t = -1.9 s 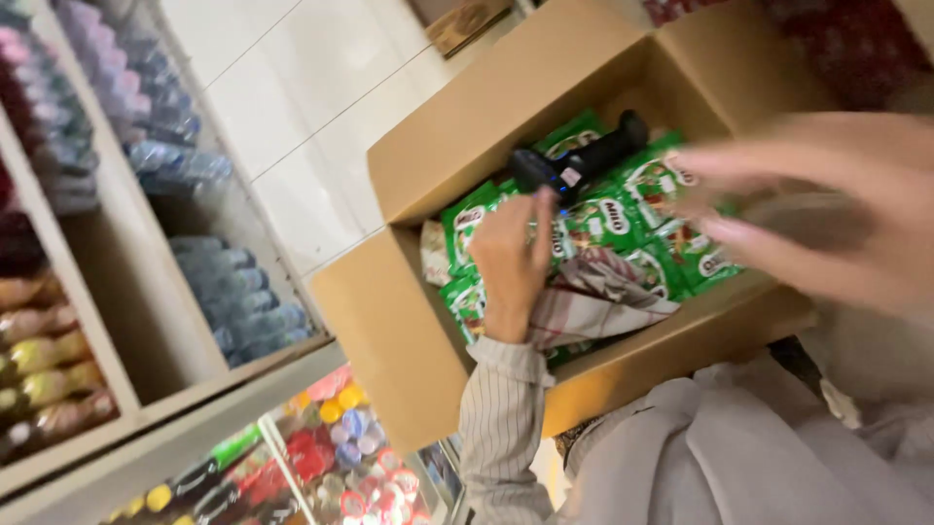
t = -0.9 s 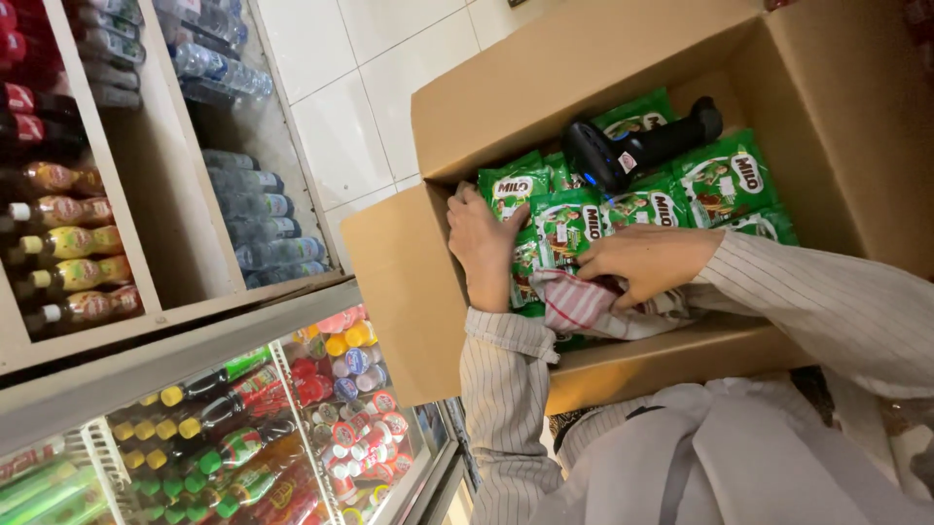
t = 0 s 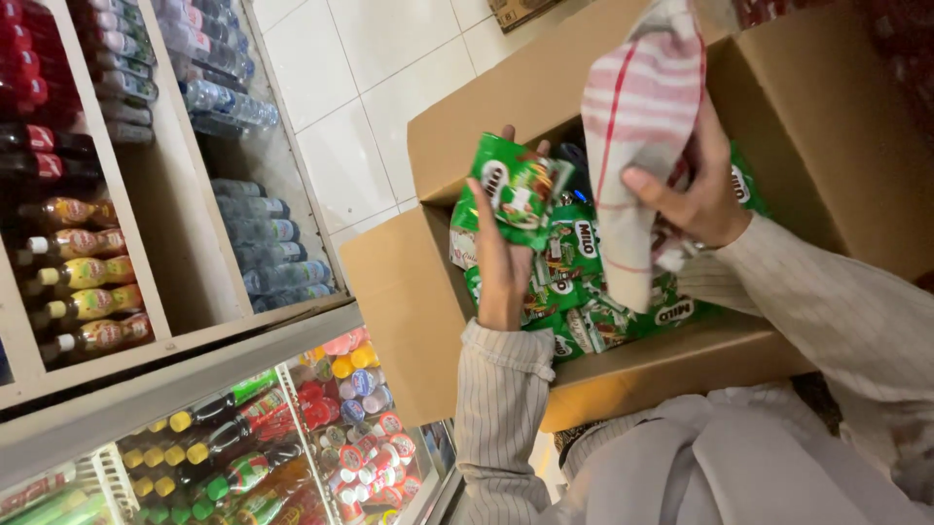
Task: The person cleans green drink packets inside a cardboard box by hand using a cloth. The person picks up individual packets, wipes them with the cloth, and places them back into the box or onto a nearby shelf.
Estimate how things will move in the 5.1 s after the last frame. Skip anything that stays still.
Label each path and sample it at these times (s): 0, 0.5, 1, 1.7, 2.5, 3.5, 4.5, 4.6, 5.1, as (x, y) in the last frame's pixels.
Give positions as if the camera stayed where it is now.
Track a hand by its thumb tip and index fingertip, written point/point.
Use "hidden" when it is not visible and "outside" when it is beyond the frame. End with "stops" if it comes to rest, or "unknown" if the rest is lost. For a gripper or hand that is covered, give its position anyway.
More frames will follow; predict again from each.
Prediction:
red and white checked cloth: (642, 124) (556, 177) (640, 91) (580, 209) (594, 174) (616, 136) (582, 182) (590, 195) (578, 164)
green Milo drink packet: (518, 187) (567, 233) (581, 202) (576, 207) (571, 212) (575, 196) (548, 206) (543, 181) (552, 205)
left hand: (468, 178)/(501, 134) (524, 203)/(572, 162) (518, 190)/(566, 139) (520, 215)/(576, 175) (500, 185)/(566, 128) (532, 175)/(559, 133) (504, 196)/(539, 154) (500, 184)/(537, 132) (502, 189)/(551, 156)
right hand: (626, 180)/(642, 86) (564, 223)/(565, 172) (631, 145)/(629, 117) (566, 235)/(541, 200) (619, 190)/(602, 155) (627, 155)/(623, 115) (575, 208)/(549, 167) (566, 231)/(531, 205) (578, 196)/(547, 149)

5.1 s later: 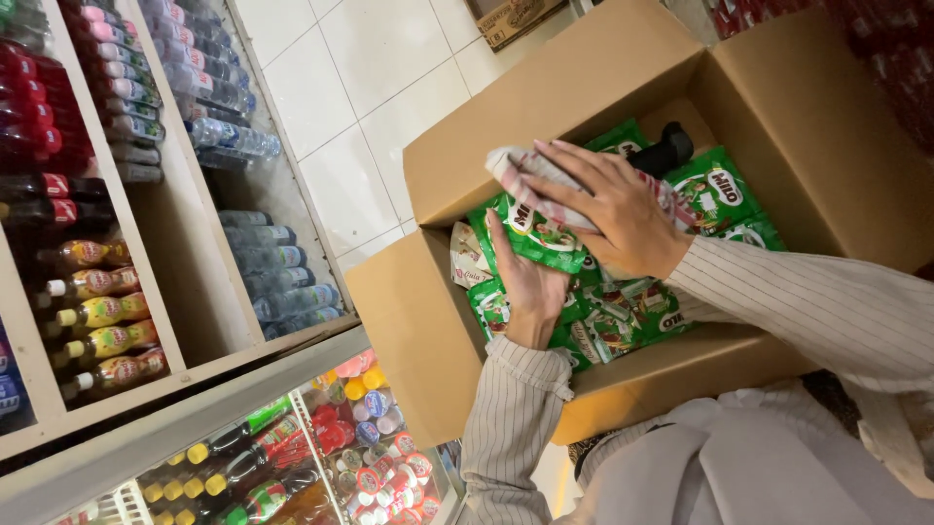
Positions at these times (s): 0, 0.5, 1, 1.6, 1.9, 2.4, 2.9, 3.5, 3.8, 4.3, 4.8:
red and white checked cloth: (562, 187) (618, 195) (631, 220) (630, 203) (628, 194) (610, 215) (586, 191) (624, 127) (600, 216) (581, 180) (628, 135)
green Milo drink packet: (540, 227) (523, 211) (525, 206) (526, 204) (518, 206) (530, 205) (554, 242) (559, 213) (538, 199) (566, 238) (539, 212)
left hand: (489, 216)/(534, 181) (497, 206)/(517, 181) (487, 207)/(497, 184) (463, 225)/(517, 159) (446, 227)/(498, 157) (461, 221)/(509, 158) (521, 228)/(573, 196) (508, 212)/(543, 159) (481, 224)/(536, 167) (542, 236)/(578, 212) (497, 215)/(526, 157)
right hand: (560, 220)/(526, 177) (595, 145)/(577, 153) (575, 195)/(575, 183) (585, 236)/(582, 220) (571, 264)/(558, 234) (543, 288)/(518, 262) (554, 230)/(542, 190) (623, 153)/(620, 113) (559, 264)/(530, 243) (572, 226)/(563, 184) (621, 167)/(620, 123)

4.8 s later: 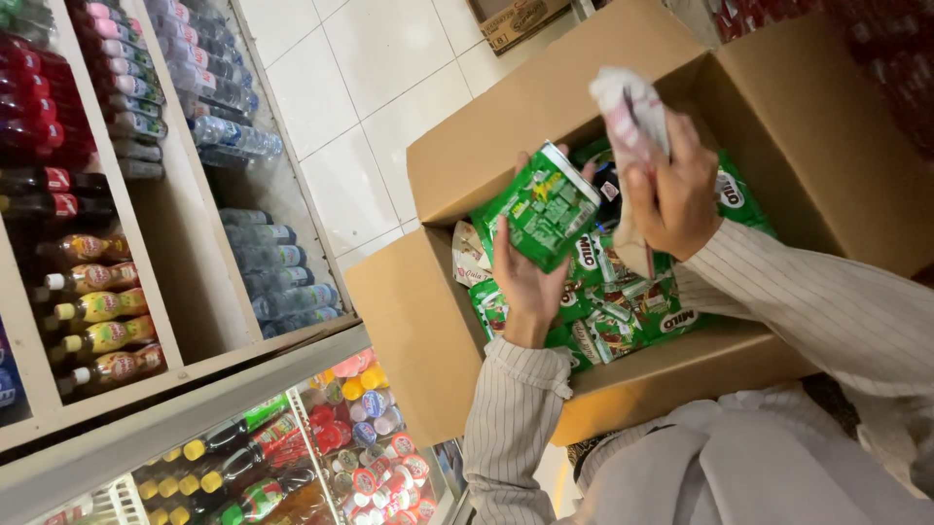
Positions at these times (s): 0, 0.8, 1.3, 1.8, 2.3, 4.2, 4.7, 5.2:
red and white checked cloth: (635, 131) (587, 163) (580, 202) (641, 213) (602, 236) (694, 209) stops
green Milo drink packet: (543, 209) (573, 232) (483, 206) (503, 206) (574, 151) hidden hidden outside
left hand: (501, 212)/(530, 153) (550, 230)/(575, 209) (414, 229)/(459, 157) (447, 222)/(477, 164) (557, 203)/(529, 162) (687, 231)/(681, 196) stops
right hand: (627, 163)/(627, 119) (579, 208)/(570, 166) (589, 177)/(577, 152) (562, 231)/(547, 168) (585, 184)/(579, 155) unknown

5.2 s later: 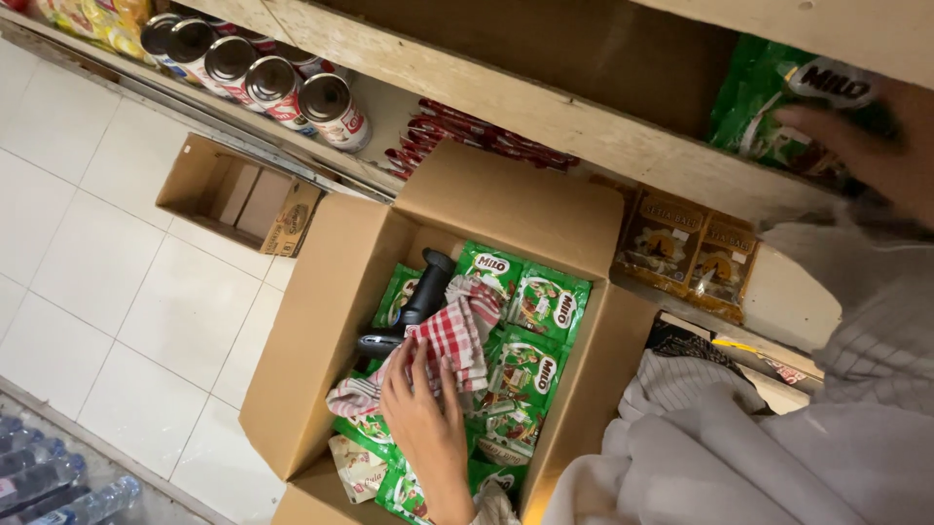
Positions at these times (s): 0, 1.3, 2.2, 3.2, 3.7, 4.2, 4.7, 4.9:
red and white checked cloth: (438, 347) (404, 366) (318, 379) (362, 415) (306, 362) (351, 391) (311, 322) (347, 390)
green Milo drink packet: (369, 430) (369, 430) (364, 404) (344, 387) (380, 377) (364, 357) (359, 381) (352, 364)
left hand: (443, 362)/(421, 344) (368, 391)/(341, 382) (359, 426)/(312, 462) (299, 464)/(306, 402) (326, 424)/(349, 371) (297, 460)/(302, 388) (283, 450)/(290, 386) (305, 462)/(315, 396)
right hand: (786, 126)/(792, 67) (489, 346)/(466, 328) (337, 372)/(319, 358) (385, 491)/(324, 490) (335, 375)/(286, 354) (346, 449)/(299, 445) (332, 330)/(299, 301) (363, 453)/(313, 444)

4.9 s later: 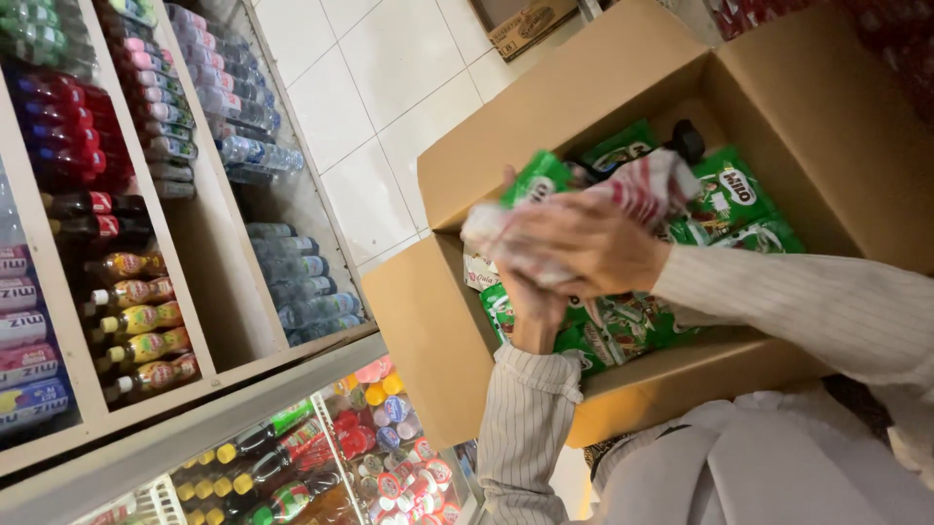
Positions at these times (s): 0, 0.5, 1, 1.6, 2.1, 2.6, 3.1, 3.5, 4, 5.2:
red and white checked cloth: (584, 216) (567, 158) (608, 248) (574, 251) (572, 245) (579, 167) (572, 240) (565, 175) (574, 230) (604, 222)
green Milo drink packet: (540, 197) (545, 230) (505, 217) (500, 228) (545, 206) (544, 230) (563, 203) (550, 238) (557, 193) (510, 222)
left hand: (484, 243)/(521, 198) (534, 225)/(542, 188) (467, 228)/(477, 195) (461, 250)/(473, 186) (477, 241)/(522, 175) (474, 230)/(528, 175) (495, 235)/(549, 179) (513, 237)/(549, 207) (491, 228)/(536, 178) (508, 225)/(485, 192)
right hand: (549, 277)/(526, 236) (568, 186)/(563, 131) (553, 209)/(549, 218) (566, 272)/(558, 248) (535, 294)/(510, 255) (569, 198)/(570, 151) (538, 280)/(517, 241) (559, 214)/(553, 168) (543, 273)/(526, 229) (557, 207)/(548, 178)

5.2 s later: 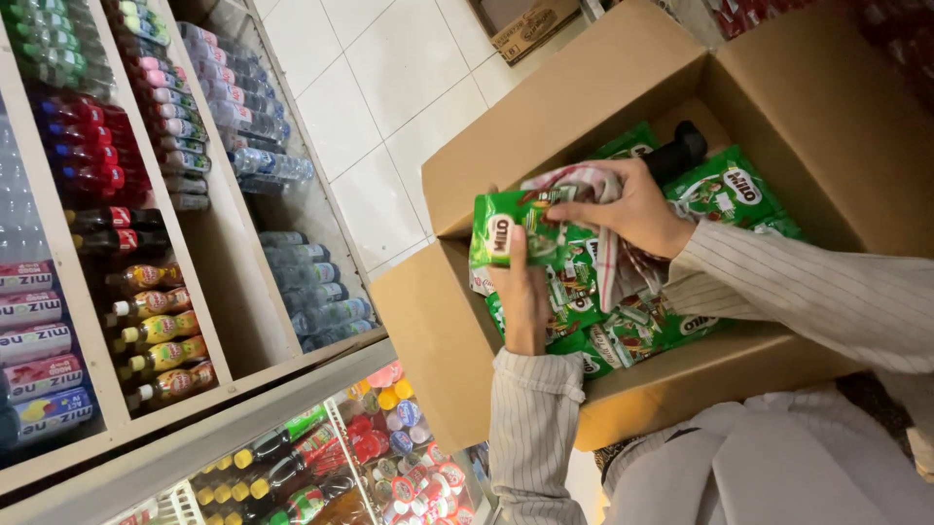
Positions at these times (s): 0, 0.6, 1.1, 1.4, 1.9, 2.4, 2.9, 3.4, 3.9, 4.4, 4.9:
red and white checked cloth: (610, 226) (585, 222) (583, 171) (584, 207) (596, 223) (602, 244) (602, 256) (601, 261) (597, 196) (585, 237) (581, 163)
green Milo drink packet: (515, 227) (530, 197) (554, 229) (540, 229) (535, 228) (532, 230) (519, 233) (508, 233) (494, 228) (542, 208) (555, 220)
left hand: (513, 230)/(491, 198) (505, 241)/(525, 202) (557, 229)/(571, 203) (540, 218)/(538, 187) (514, 230)/(528, 207) (507, 226)/(524, 202) (490, 231)/(509, 202) (475, 236)/(491, 197) (460, 239)/(475, 201) (515, 254)/(537, 240) (503, 234)/(542, 196)
right hand: (562, 212)/(553, 183) (568, 252)/(540, 215) (572, 197)/(584, 137) (564, 205)/(563, 165) (582, 179)/(567, 172) (565, 202)/(548, 189) (554, 227)/(541, 210) (555, 231)/(547, 218) (581, 170)/(574, 165) (559, 267)/(547, 245) (584, 194)/(585, 164)

